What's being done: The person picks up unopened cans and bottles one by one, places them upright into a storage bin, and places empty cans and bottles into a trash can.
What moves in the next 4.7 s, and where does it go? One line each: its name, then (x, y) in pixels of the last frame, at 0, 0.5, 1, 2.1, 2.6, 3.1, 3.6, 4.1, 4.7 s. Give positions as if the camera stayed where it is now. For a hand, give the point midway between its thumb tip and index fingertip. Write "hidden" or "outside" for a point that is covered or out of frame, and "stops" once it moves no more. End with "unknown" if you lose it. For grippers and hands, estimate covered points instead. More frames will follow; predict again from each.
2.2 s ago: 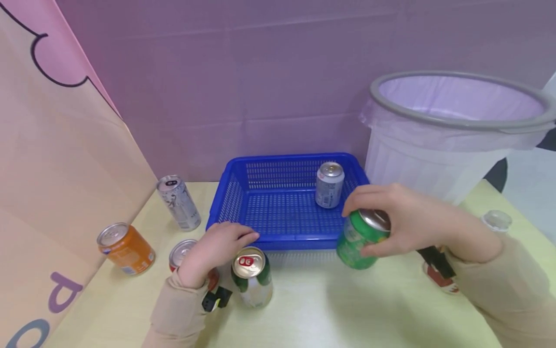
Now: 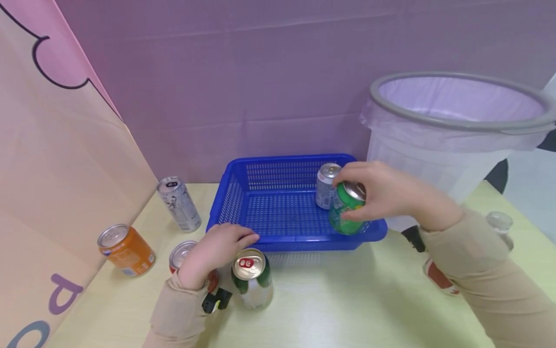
green Sprite can: (347, 207) (344, 206) (343, 211) (342, 216) (339, 217) (336, 218) (338, 218) (338, 216) (336, 214)
right hand: (338, 204) (336, 203) (333, 207) (331, 217) (328, 219) (327, 221) (333, 220) (332, 218) (329, 213)

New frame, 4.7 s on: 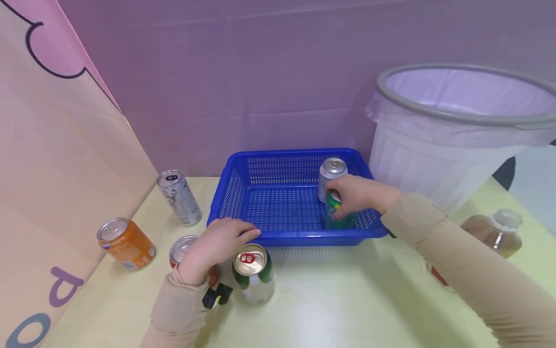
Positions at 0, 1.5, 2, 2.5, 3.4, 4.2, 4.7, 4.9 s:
left hand: (259, 231) (259, 232) (259, 231) (260, 231) (260, 232) (259, 226) (268, 242) (270, 251)
right hand: (331, 209) (332, 195) (345, 195) (348, 222) (348, 229) stops

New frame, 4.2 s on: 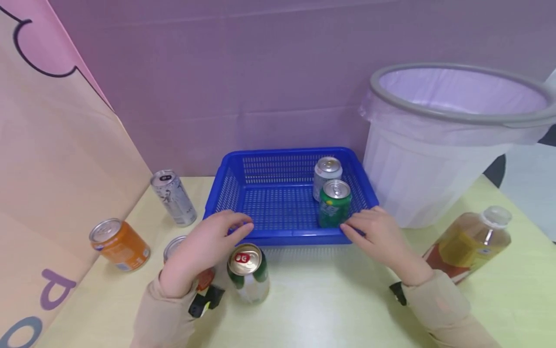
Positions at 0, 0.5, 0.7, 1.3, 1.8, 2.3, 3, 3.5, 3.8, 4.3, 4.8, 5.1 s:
green and white can with gold top: (248, 274) (248, 274) (248, 274) (249, 273) (250, 274) (251, 274) (259, 275) (267, 276) (269, 277) (272, 276) (271, 266) (272, 258)
left hand: (255, 226) (263, 241) (266, 250) (269, 267) (266, 274) (266, 274) (268, 272) (274, 270) (276, 271) (279, 271) (278, 264) (280, 255)

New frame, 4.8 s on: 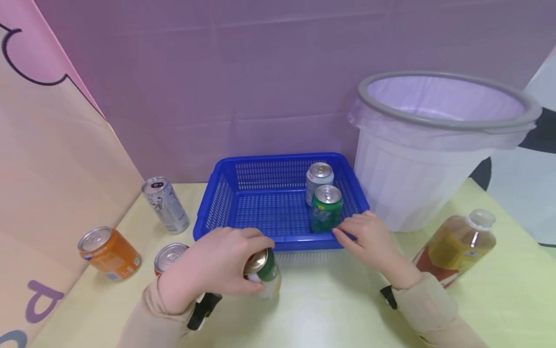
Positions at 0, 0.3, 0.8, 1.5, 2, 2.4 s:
green and white can with gold top: (262, 272) (264, 264) (269, 247) (266, 213) (266, 197) (273, 190)
left hand: (269, 270) (271, 260) (276, 241) (271, 205) (272, 189) (279, 180)

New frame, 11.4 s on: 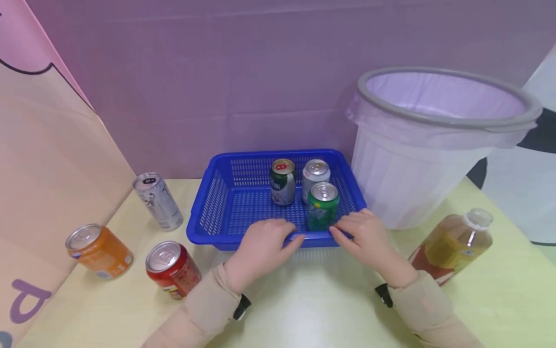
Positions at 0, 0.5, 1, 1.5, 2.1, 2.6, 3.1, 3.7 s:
left hand: (300, 237) (299, 239) (287, 240) (253, 240) (190, 230) (176, 245) (181, 254) (178, 263)

